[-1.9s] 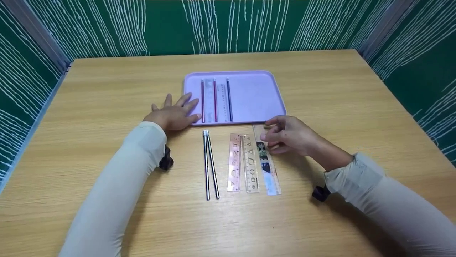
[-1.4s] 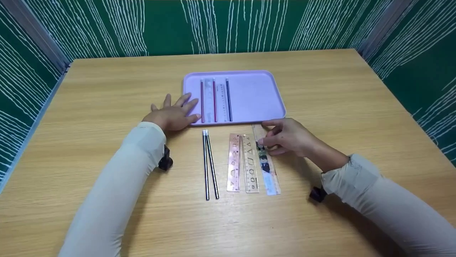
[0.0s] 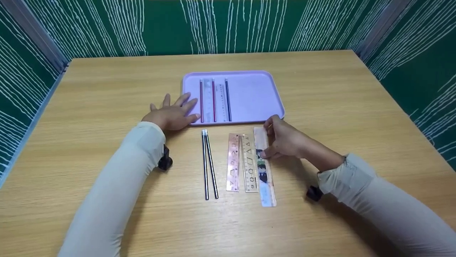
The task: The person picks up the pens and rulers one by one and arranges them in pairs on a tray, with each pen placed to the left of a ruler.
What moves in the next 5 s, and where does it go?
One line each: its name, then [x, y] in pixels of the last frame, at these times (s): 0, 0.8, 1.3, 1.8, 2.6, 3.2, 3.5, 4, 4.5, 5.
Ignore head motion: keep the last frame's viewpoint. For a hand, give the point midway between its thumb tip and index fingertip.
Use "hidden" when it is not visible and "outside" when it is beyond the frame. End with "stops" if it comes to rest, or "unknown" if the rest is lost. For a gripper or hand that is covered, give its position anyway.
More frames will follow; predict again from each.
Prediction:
cartoon-printed ruler: [264, 167] [266, 150] [262, 144] [258, 135] [248, 115] [243, 103] [240, 98] [239, 96] [236, 97] [236, 97]
right hand: [272, 141] [273, 127] [273, 129] [269, 122] [260, 101] [255, 94] [253, 90] [253, 86] [250, 91] [252, 95]

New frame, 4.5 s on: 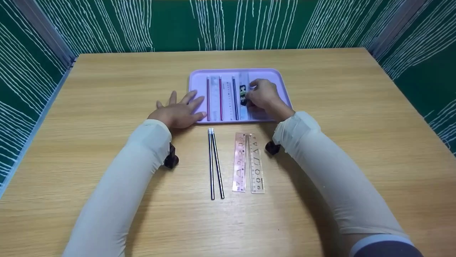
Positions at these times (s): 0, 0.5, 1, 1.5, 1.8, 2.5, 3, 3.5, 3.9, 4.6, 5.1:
black and silver striped pencil: [217, 163] [217, 163] [217, 163] [217, 163] [217, 163] [217, 163] [217, 163] [220, 163] [224, 162] [232, 158] [235, 147]
black and silver striped pencil: [212, 164] [212, 164] [212, 164] [212, 164] [212, 164] [212, 164] [212, 164] [216, 164] [222, 163] stops
right hand: [258, 89] [260, 94] [260, 95] [242, 110] [235, 122] [226, 137] [222, 144] [226, 148] [229, 146] [233, 142] [238, 135]

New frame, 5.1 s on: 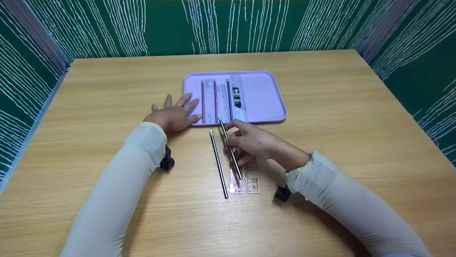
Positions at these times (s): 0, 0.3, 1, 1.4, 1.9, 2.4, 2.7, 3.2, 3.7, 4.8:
black and silver striped pencil: [230, 148] [232, 145] [238, 135] [244, 124] [250, 109] [253, 97] [252, 95] [250, 96] [244, 98] [243, 99]
right hand: [233, 135] [237, 135] [245, 129] [251, 118] [258, 103] [261, 93] [260, 90] [259, 93] [257, 99] [259, 106]

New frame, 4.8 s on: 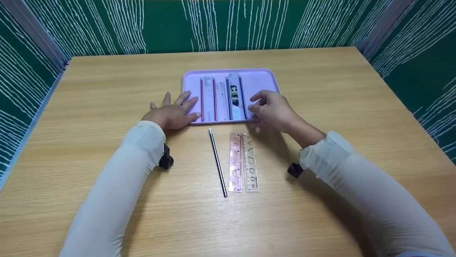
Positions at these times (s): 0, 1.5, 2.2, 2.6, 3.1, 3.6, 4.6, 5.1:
clear stencil ruler: [250, 162] [250, 163] [250, 162] [249, 161] [249, 160] [253, 149] [258, 129] [258, 113]
right hand: [259, 104] [260, 145] [260, 142] [260, 141] [260, 139] [263, 130] [266, 119] [267, 103]

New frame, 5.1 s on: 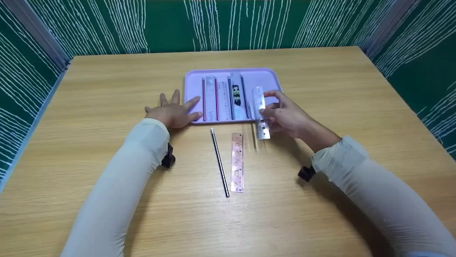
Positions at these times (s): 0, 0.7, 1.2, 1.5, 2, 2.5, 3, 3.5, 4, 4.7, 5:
clear stencil ruler: [261, 113] [257, 98] [256, 96] [253, 99] stops
right hand: [270, 103] [269, 87] [267, 85] [265, 88] [264, 91] [265, 89] [250, 103] [233, 127] [222, 142] [224, 150] [225, 147]

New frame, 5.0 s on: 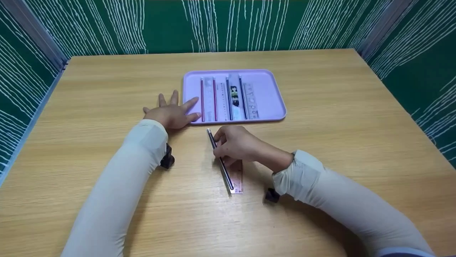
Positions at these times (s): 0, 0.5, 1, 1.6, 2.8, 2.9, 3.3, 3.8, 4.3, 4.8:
black and silver striped pencil: [220, 159] [222, 152] [231, 142] [253, 110] [261, 94] [260, 94] [257, 98] stops
right hand: [223, 147] [225, 141] [235, 129] [259, 99] [271, 84] [270, 85] [267, 91] [265, 87] [251, 117] [243, 139]

